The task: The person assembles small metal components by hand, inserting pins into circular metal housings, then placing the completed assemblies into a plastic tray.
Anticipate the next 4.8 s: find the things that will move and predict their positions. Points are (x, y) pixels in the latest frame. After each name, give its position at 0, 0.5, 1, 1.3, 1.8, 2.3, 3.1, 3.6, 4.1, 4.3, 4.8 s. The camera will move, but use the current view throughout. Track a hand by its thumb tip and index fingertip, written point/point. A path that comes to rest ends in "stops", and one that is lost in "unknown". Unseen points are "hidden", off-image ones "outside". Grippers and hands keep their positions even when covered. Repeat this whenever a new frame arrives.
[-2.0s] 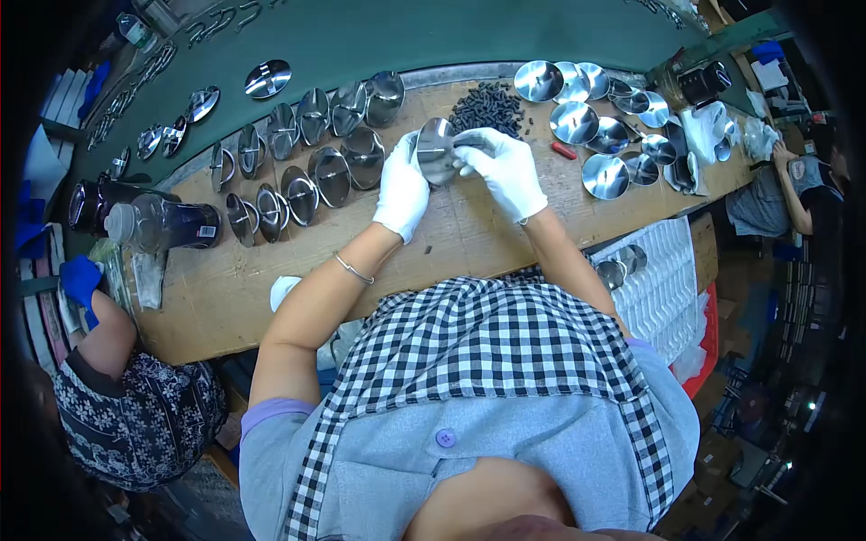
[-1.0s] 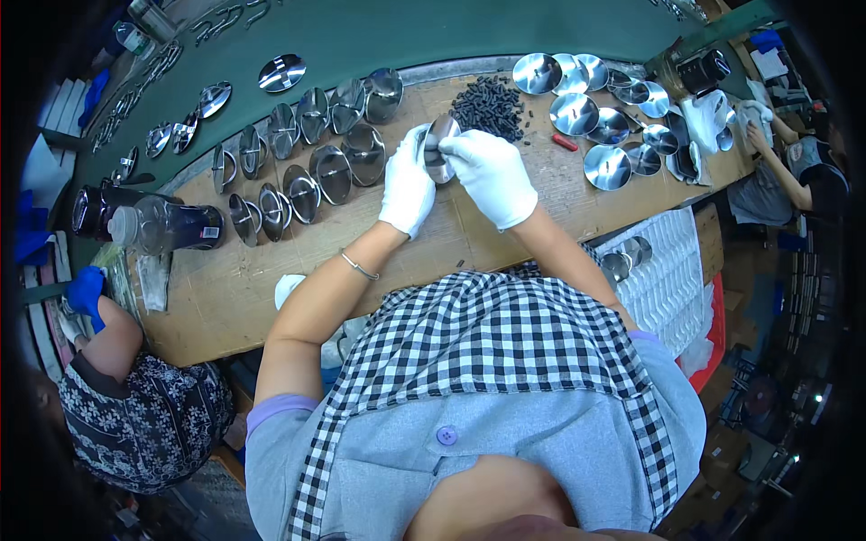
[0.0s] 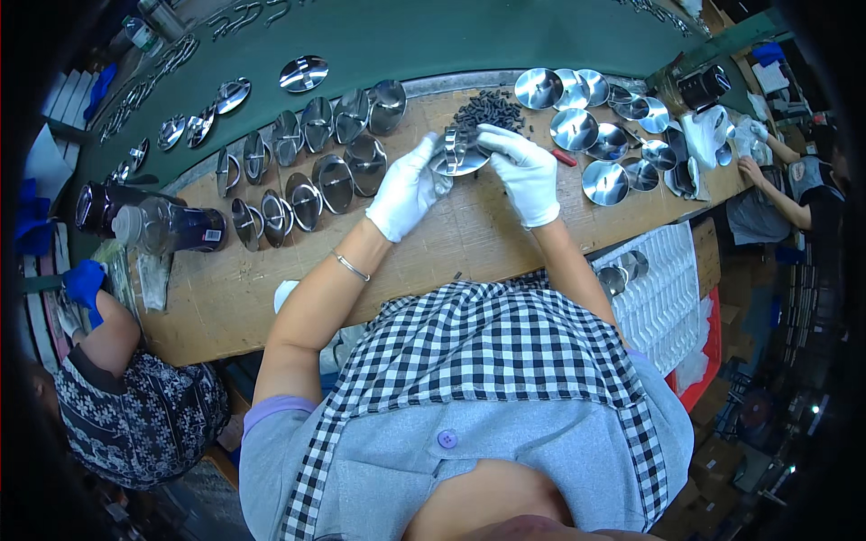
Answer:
round steel lid with handle and pin: (459, 150) (457, 152) (459, 153) (463, 153) (460, 154) (461, 147) (432, 151) (408, 145) stops
round steel lid with handle and pin: (303, 74) (303, 74) (303, 74) (303, 74) (303, 74) (303, 74) (303, 74) (303, 74) (371, 53) (410, 49) (486, 161)
left hand: (434, 140)/(451, 143) (432, 141)/(448, 138) (432, 142)/(448, 141) (439, 145)/(453, 148) (440, 143)/(449, 147) (438, 148)/(446, 145) (492, 210)/(496, 224) (493, 196)/(495, 194) (489, 187)/(490, 177) (479, 173)/(485, 166) (473, 167)/(472, 161)
right hand: (494, 152)/(485, 136) (478, 153)/(468, 146) (502, 149)/(494, 145) (489, 215)/(501, 196) (467, 278)/(462, 270) (512, 145)/(514, 129) (463, 148)/(458, 135) (457, 108)/(436, 107) (384, 50)/(392, 40) (441, 59)/(450, 50) (527, 151)/(519, 154)

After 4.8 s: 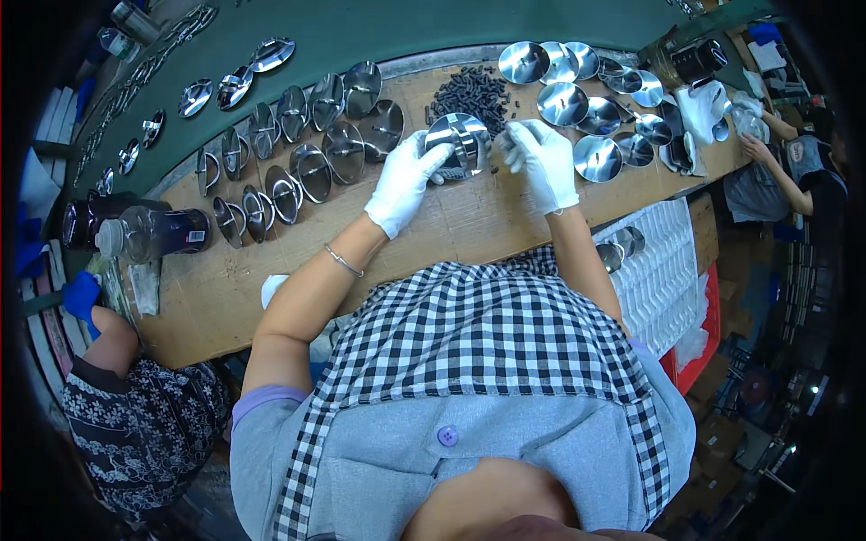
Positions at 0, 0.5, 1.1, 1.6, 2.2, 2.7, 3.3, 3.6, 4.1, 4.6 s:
round steel lid with handle and pin: (457, 145) (479, 146) (449, 161) (446, 159) (446, 156) (484, 144) (465, 129) (446, 97) (425, 4) outside
round steel lid with handle and pin: (273, 54) (273, 54) (273, 54) (273, 54) (273, 54) (273, 54) (273, 54) (273, 54) (273, 54) (308, 24)
left hand: (453, 147)/(453, 140) (447, 148)/(441, 137) (441, 155)/(450, 137) (432, 154)/(450, 142) (433, 151)/(441, 135) (470, 140)/(479, 123) (455, 134)/(459, 127) (426, 112)/(441, 120) (451, 108)/(468, 122) (452, 110)/(470, 124)
right hand: (510, 128)/(503, 131) (495, 155)/(493, 147) (499, 179)/(499, 163) (466, 167)/(461, 154) (460, 165)/(457, 153) (515, 138)/(515, 121) (488, 129)/(483, 135) (475, 83)/(471, 90) outside (364, 24)/(372, 13)

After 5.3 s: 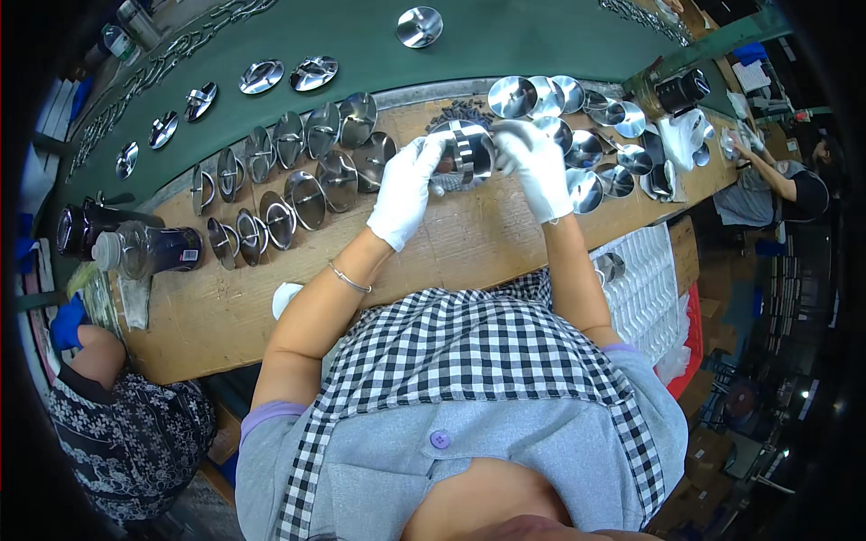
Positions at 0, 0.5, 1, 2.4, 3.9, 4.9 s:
round steel lid with handle and pin: (461, 151) (455, 182) (445, 165) (441, 163) (478, 41) (478, 41)
round steel lid with handle and pin: (314, 72) (314, 72) (314, 72) (314, 72) (423, 110) (467, 168)
left hand: (443, 143)/(452, 143) (458, 173)/(458, 168) (437, 156)/(451, 148) (427, 158)/(437, 147) (430, 136)/(445, 140) (457, 164)/(454, 145)
right hand: (499, 138)/(491, 131) (484, 148)/(481, 148) (452, 100)/(457, 93) (461, 169)/(454, 155) (447, 119)/(453, 111) (500, 187)/(492, 175)

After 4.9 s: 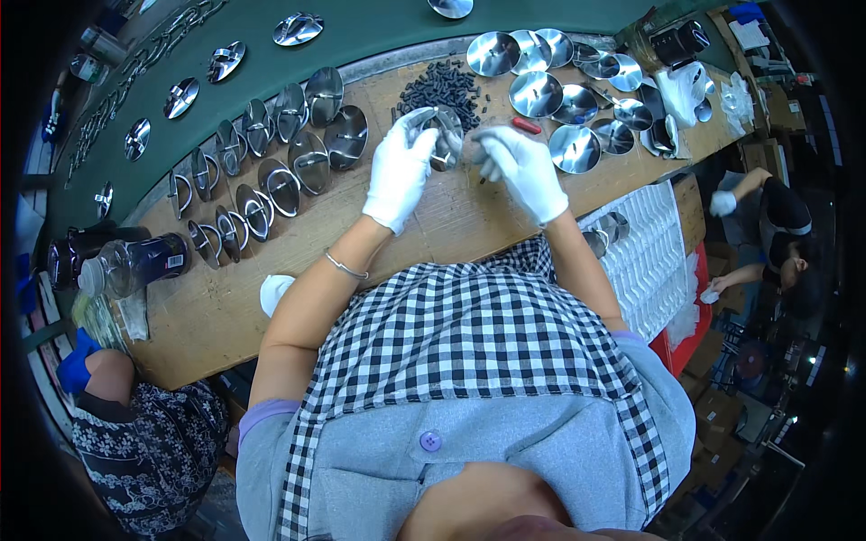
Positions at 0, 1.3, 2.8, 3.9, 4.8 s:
round steel lid with handle and pin: (438, 137) (430, 137) outside stops
round steel lid with handle and pin: (298, 28) (298, 28) (341, 12) (459, 126) (418, 134)
left hand: (438, 131)/(434, 111) (414, 129)/(429, 117) (432, 128)/(440, 119) (420, 116)/(425, 116) (406, 127)/(424, 117)
right hand: (487, 152)/(478, 139) (452, 146)/(446, 132) (356, 12)/(343, 3) (475, 116)/(475, 113) (444, 85)/(447, 76)

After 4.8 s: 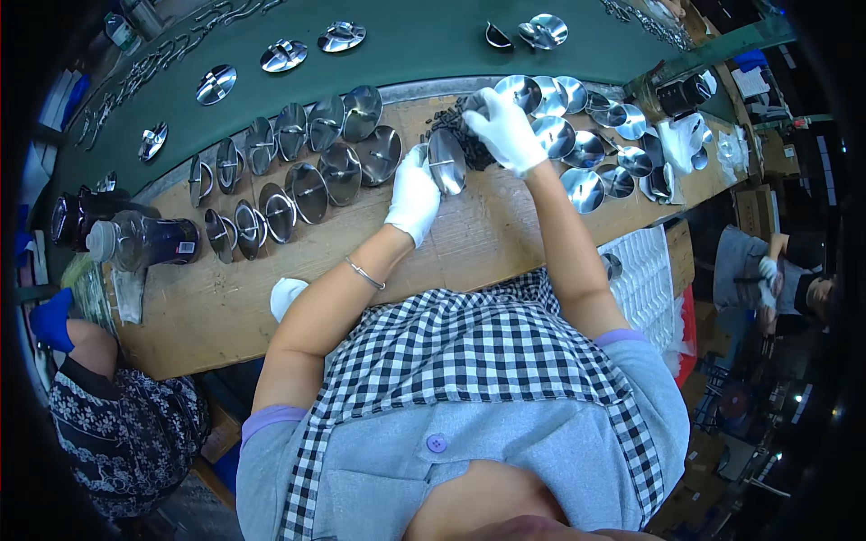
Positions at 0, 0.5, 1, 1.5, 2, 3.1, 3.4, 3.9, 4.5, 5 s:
round steel lid with handle and pin: (447, 161) (449, 163) (441, 158) (490, 30) stops
round steel lid with handle and pin: (342, 37) (342, 37) (342, 37) (342, 37) (393, 48) (459, 162) (452, 159) (449, 159) (449, 164) (450, 46)
left hand: (430, 153)/(447, 146) (438, 154)/(449, 145) (432, 144)/(446, 131) (449, 150)/(457, 142) (443, 140)/(453, 136) (442, 153)/(456, 146) (435, 146)/(454, 143) (419, 143)/(450, 144) (439, 151)/(457, 142) (456, 149)/(464, 144)
right hand: (470, 119)/(472, 111) (467, 169)/(462, 155) (470, 144)/(470, 145) (419, 19)/(431, 7) (418, 60)/(426, 61) (463, 111)/(462, 101) (451, 106)/(455, 95) (469, 163)/(459, 150) (472, 154)/(470, 139) (475, 41)/(472, 45)

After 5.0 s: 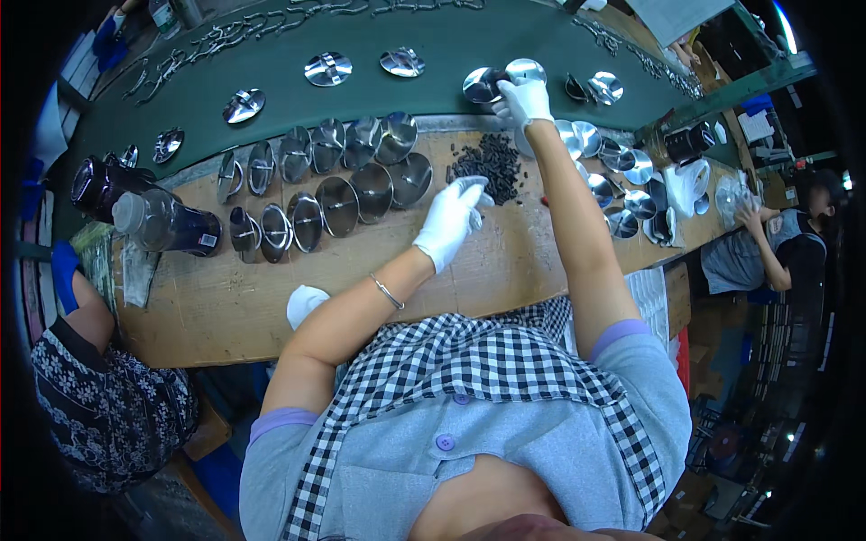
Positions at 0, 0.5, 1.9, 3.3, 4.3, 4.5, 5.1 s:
round steel lid with handle and pin: (484, 87) (541, 83) stops
round steel lid with handle and pin: (402, 62) (405, 66) (478, 200) (470, 189) (451, 60) stops
round steel lid with handle and pin: (327, 69) (327, 69) (327, 69) (327, 69) (398, 75) (489, 157) (530, 223)
left hand: (477, 183)/(485, 179) (479, 184)/(487, 182) (463, 190)/(480, 187) (461, 182)/(478, 173) (465, 173)/(480, 180) (457, 162)/(472, 167) (479, 184)/(490, 186)
right hand: (501, 82)/(497, 86) (406, 70)/(420, 70) (464, 146)/(457, 137) (500, 180)/(500, 170) (419, 73)/(423, 80) (489, 149)/(486, 152) (503, 199)/(498, 200)

